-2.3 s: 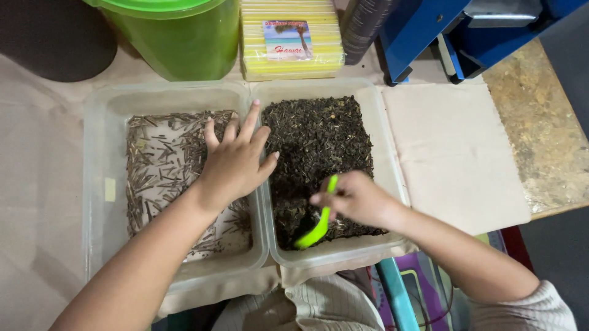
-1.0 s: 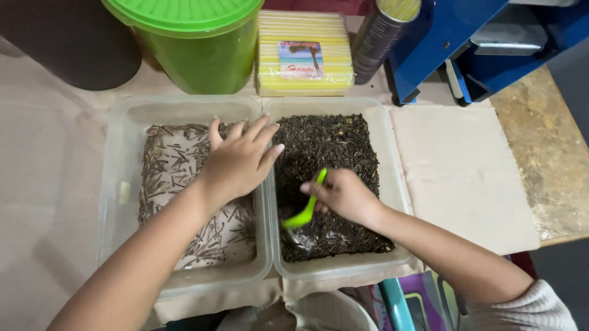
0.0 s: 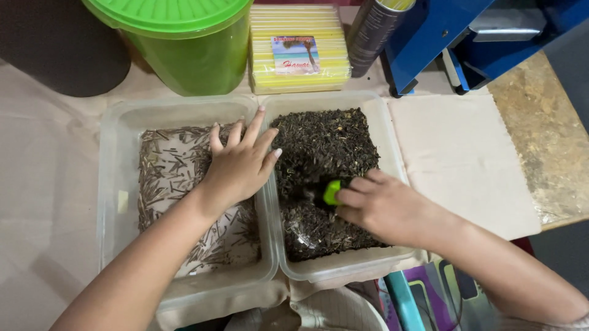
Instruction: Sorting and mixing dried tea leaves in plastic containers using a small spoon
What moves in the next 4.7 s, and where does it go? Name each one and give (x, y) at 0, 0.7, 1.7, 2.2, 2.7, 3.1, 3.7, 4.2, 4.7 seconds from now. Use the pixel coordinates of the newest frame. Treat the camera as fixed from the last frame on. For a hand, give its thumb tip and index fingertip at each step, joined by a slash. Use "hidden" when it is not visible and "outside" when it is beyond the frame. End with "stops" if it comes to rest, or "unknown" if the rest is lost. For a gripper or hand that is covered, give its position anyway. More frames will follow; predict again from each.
small green plastic spoon: (335, 191) (318, 171) (361, 167) (353, 169) (344, 171) (339, 175) stops
left hand: (278, 151)/(274, 134) (277, 151)/(274, 136) (283, 158)/(284, 142) (284, 163)/(287, 146) (308, 193)/(315, 183) (308, 207)/(317, 194) (312, 217)/(323, 203) (305, 202)/(317, 192) (304, 202)/(312, 198)
right hand: (357, 214)/(345, 216) (338, 176)/(321, 178) (366, 150)/(371, 147) (365, 147)/(364, 146) (362, 143)/(357, 146) stops

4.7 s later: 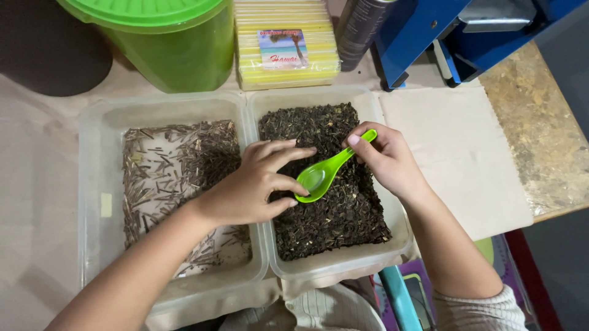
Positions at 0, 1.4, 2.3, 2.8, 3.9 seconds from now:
small green plastic spoon: (330, 169) (332, 173) (351, 118) hidden (356, 159)
left hand: (294, 201)/(303, 197) (273, 162)/(269, 162) (287, 196)/(290, 181) (275, 182)/(287, 154) (270, 185)/(287, 156)
right hand: (350, 138)/(344, 144) (349, 147)/(345, 147) (355, 138)/(355, 127) (356, 176)/(366, 180) (372, 157)/(374, 156)

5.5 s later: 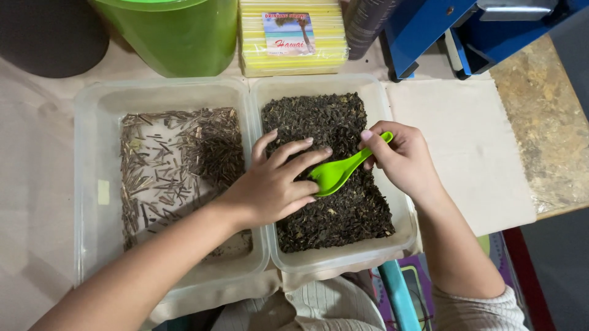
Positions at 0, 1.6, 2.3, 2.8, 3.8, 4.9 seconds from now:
small green plastic spoon: (345, 167) (370, 137) (368, 204) (352, 148) (351, 204) (348, 138)
left hand: (311, 197)/(312, 190) (227, 141)/(217, 140) (298, 164)/(290, 134) (289, 148)/(281, 124) (274, 147)/(272, 123) (303, 182)/(297, 157)
right hand: (363, 135)/(359, 150) (383, 150)/(380, 149) (352, 177)/(357, 182) (361, 145)/(352, 140) (374, 205)/(357, 211) (370, 132)/(368, 131)

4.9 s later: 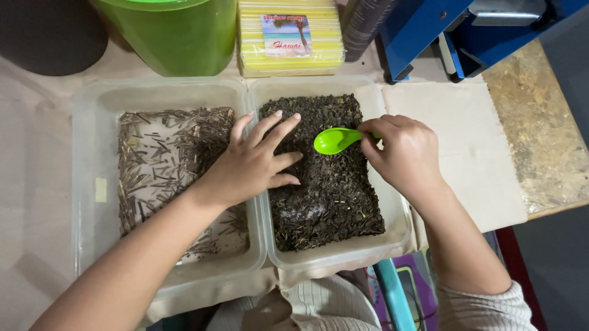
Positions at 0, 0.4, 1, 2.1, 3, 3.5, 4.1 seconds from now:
small green plastic spoon: (343, 139) (339, 141) (338, 142) (339, 156) (345, 133) (326, 148) (310, 153)
left hand: (299, 181)/(293, 157) (299, 181)/(293, 157) (301, 180)/(295, 155) (298, 173)/(303, 168) (296, 179)/(291, 172) (296, 176)/(295, 172) (293, 161)/(295, 160)
right hand: (365, 133)/(363, 132) (362, 136)/(360, 133) (359, 139)/(358, 134) (365, 150)/(357, 145) (371, 144)/(364, 134) (331, 160)/(328, 155) (327, 167)/(318, 165)

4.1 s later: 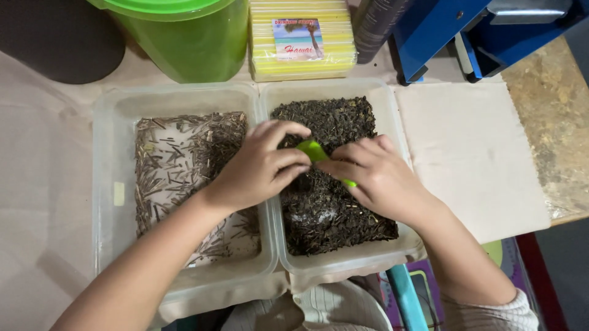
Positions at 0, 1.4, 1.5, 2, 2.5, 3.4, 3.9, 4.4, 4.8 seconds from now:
small green plastic spoon: (319, 157) (328, 155) (312, 143) (324, 190) (351, 175) (305, 135) (305, 132) (305, 154) (312, 144)
left hand: (303, 166)/(305, 165) (288, 158)/(272, 130) (289, 157)/(273, 131) (281, 152)/(272, 128) (281, 155)/(270, 126) (284, 154)/(273, 128) (279, 151)/(274, 128) (280, 153)/(274, 129) (288, 157)/(276, 158)
right hand: (337, 172)/(328, 169) (339, 172)/(339, 160) (319, 159)/(317, 147) (333, 204)/(332, 197) (359, 173)/(360, 174) (311, 133)/(313, 125) (317, 120)/(309, 121) (309, 131)/(303, 134) (320, 116)/(317, 122)

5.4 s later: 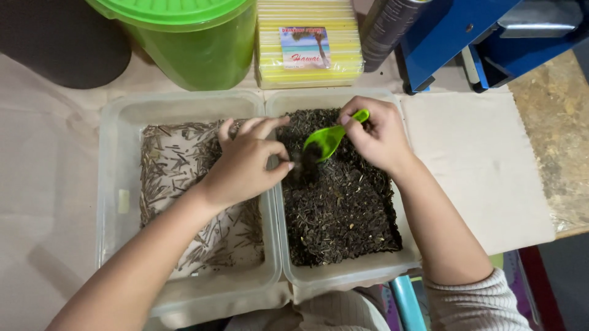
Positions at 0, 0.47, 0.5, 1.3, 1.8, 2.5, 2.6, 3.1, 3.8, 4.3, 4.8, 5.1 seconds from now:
small green plastic spoon: (331, 137) (327, 122) (324, 125) (320, 147) (324, 145) (325, 146) (326, 147) (326, 146) (325, 144) (325, 109) (323, 156) (324, 111)
left hand: (289, 165)/(284, 168) (236, 161)/(234, 137) (241, 159)/(240, 136) (276, 159)/(286, 150) (292, 178)/(303, 168) (300, 190)/(307, 169) (297, 189)/(306, 166) (307, 188)/(305, 172) (304, 184)/(312, 170) (275, 147)/(276, 135) stops
right hand: (339, 118)/(339, 122) (331, 133)/(330, 130) (331, 132)/(328, 131) (328, 119)/(324, 128) (335, 108)/(332, 121) (335, 111)/(330, 122) (336, 111)/(330, 123) (333, 114)/(328, 124) (335, 115)/(331, 124) (331, 121)/(329, 117) (323, 129)/(323, 138) (331, 111)/(333, 108)

